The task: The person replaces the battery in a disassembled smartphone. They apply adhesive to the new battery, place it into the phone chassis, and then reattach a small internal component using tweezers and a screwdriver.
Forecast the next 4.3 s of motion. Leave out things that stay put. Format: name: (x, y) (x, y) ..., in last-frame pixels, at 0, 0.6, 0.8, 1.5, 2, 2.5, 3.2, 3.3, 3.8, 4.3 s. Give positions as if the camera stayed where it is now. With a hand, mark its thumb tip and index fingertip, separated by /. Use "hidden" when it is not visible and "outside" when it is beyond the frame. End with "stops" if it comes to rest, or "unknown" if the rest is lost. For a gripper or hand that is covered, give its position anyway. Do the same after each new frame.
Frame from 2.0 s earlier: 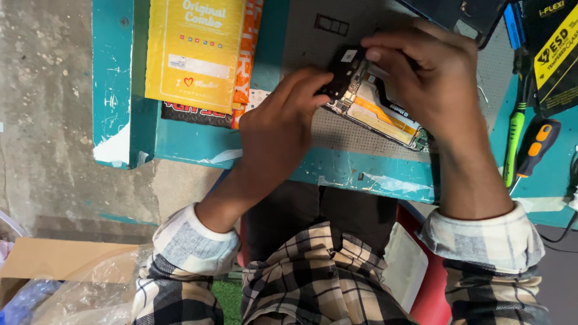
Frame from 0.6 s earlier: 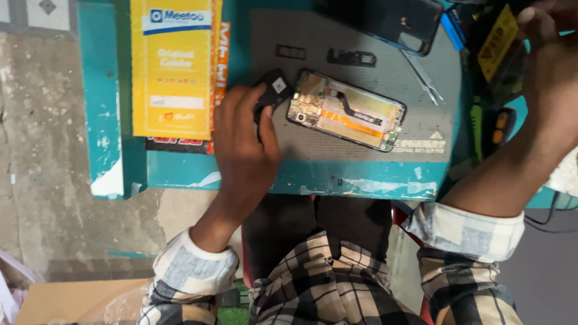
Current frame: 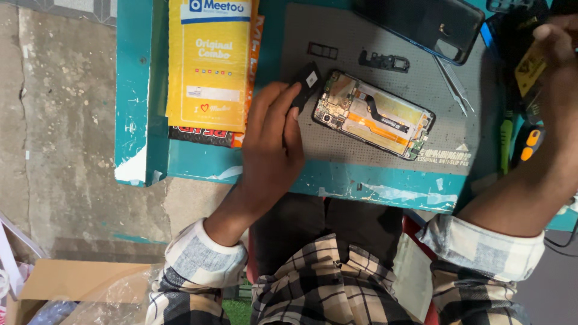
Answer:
black motherboard cover with white sticker: (304, 88) (304, 83) (301, 83) (299, 94) (298, 97) (297, 95) (299, 97) (300, 97) (302, 103) (304, 96)
black phone battery: hidden hidden hidden hidden (527, 98) (527, 98) (534, 113) (566, 122) (491, 165) (367, 148)
black and orange screwdriver: (528, 147) (528, 147) (528, 147) (546, 164) hidden hidden hidden (514, 151) stops
black and yellow ESD glass package: (531, 65) (531, 65) (531, 65) (531, 65) (543, 71) (557, 62) (561, 69) (550, 68) (527, 68) (527, 68)
left hand: (293, 112)/(294, 86) (312, 115)/(300, 88) (311, 112)/(300, 88) (316, 118)/(305, 103) (314, 122)/(303, 107) (311, 118)/(301, 103) (308, 121)/(297, 103) (308, 121)/(297, 103) (313, 139)/(315, 118) (336, 153)/(335, 135)
right hand: (551, 35)/(542, 38) outside outside (524, 169)/(547, 158) (565, 133)/(566, 119) (557, 107)/(576, 113) (529, 103)/outside (554, 110)/outside (504, 173)/(520, 163) (376, 142)/(380, 125)

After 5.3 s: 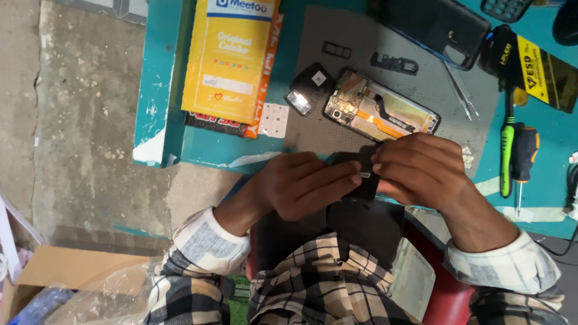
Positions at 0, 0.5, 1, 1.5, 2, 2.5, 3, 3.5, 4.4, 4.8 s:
black phone battery: (359, 174) (334, 175) (328, 166) (341, 179) (349, 184) stops
dark bottle with white and yellow label: (568, 25) (568, 25) (497, 47) (434, 67) (440, 57) (433, 55) (430, 59) (425, 59) stops
left hand: (344, 185)/(354, 173) (326, 181)/(322, 164) (323, 167)/(321, 153) (341, 187)/(338, 172) (349, 194)/(346, 175) (348, 195)/(345, 176) (350, 197)/(345, 175) (350, 197)/(346, 175) stops
right hand: (371, 178)/(384, 169) outside unknown

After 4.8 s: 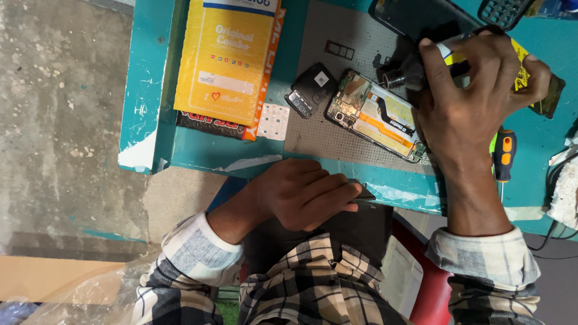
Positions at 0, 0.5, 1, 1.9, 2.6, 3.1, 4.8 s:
black phone battery: (359, 194) (349, 172) (325, 117) (322, 113) (322, 111) (321, 110) (320, 120)
dark bottle with white and yellow label: (428, 67) (483, 83) (433, 109) (421, 108) (426, 107) (424, 106) outside
left hand: (355, 203)/(354, 185) (344, 190)/(356, 188) (324, 154)/(343, 142) (325, 150)/(341, 135) (328, 149)/(340, 130) (328, 148)/(340, 130) (324, 147)/(334, 145)
right hand: (449, 86)/(432, 59) (449, 94)/(509, 58) (426, 117)/(428, 106) (402, 116)/(411, 110) (405, 117)/(411, 112) (405, 118)/(407, 112) outside

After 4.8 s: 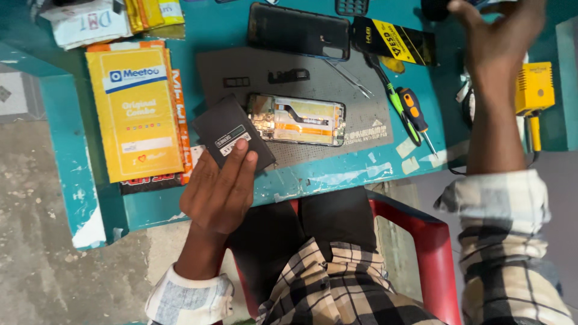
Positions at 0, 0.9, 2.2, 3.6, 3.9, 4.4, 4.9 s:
black phone battery: (232, 137) (244, 138) (244, 141) (239, 142) (239, 141) (238, 140) (226, 132)
dark bottle with white and yellow label: (441, 6) (420, 4) stops
green and black toothbrush: (394, 97) (365, 136) (313, 169) (307, 167) (308, 169) (360, 129) (322, 57)
left hand: (247, 158)/(251, 152) (274, 168)/(251, 148) (280, 175)/(249, 156) (273, 170)/(245, 154) (274, 169)/(244, 153) (275, 169)/(242, 152) (260, 162)/(225, 141)
right hand: (460, 13)/outside (363, 145)/(355, 130) (318, 171)/(302, 155) (317, 165)/(298, 155) (319, 166)/(300, 154) (330, 130)/(315, 119) (305, 82)/(286, 80)

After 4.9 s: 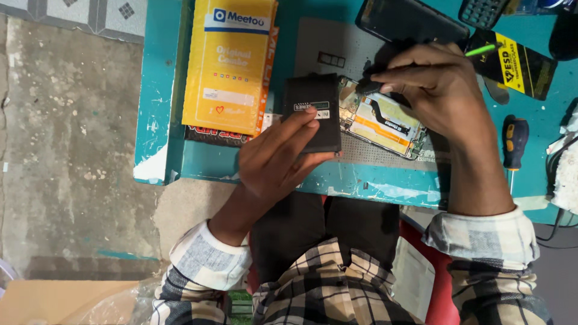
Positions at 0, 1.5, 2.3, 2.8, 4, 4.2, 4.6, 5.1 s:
black phone battery: (312, 114) (313, 117) (315, 119) (315, 119) (316, 120) (316, 121) (320, 123) (346, 146)
green and black toothbrush: (429, 67) (431, 54) (418, 54) (420, 47) (408, 56) (406, 54) (430, 51) (482, 80)
left hand: (332, 154)/(312, 123) (333, 157)/(314, 126) (335, 158)/(316, 128) (335, 158)/(317, 128) (335, 160)/(320, 129) (336, 159)/(320, 128) (339, 163)/(323, 132) (332, 162)/(331, 141)
right hand: (398, 87)/(380, 79) (399, 72)/(381, 74) (392, 75)/(374, 78) (393, 79)/(370, 74) (401, 73)/(381, 73) (401, 72)/(378, 68) (424, 62)/(411, 53) (430, 144)/(478, 103)

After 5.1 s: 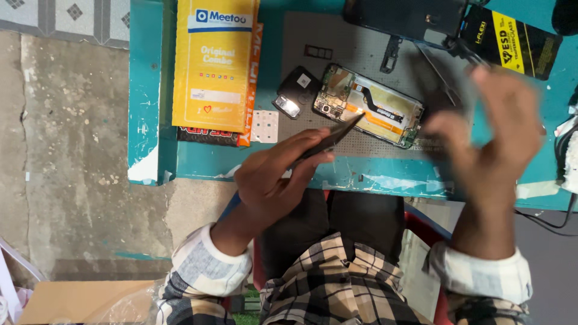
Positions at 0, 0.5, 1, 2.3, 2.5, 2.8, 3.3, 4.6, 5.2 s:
black phone battery: (332, 139) (371, 173) (405, 117) (372, 108) (373, 105) (370, 107) (376, 112) stops
green and black toothbrush: (479, 61) (508, 79) stops
left hand: (320, 156)/(316, 135) (356, 171)/(367, 161) (332, 136)/(320, 104) (334, 138)/(325, 104) (335, 139)/(326, 105) (339, 144)/(334, 104) (344, 148)/(337, 106) (352, 155)/(347, 107) (358, 152)/(351, 103)
right hand: (424, 133)/(470, 86) (362, 199)/(384, 165) (403, 144)/(410, 114) (380, 137)/(373, 112) (395, 132)/(381, 113) (379, 124)/(377, 103) (368, 124)/(368, 89) (376, 125)/(359, 77) (372, 128)/(361, 80)

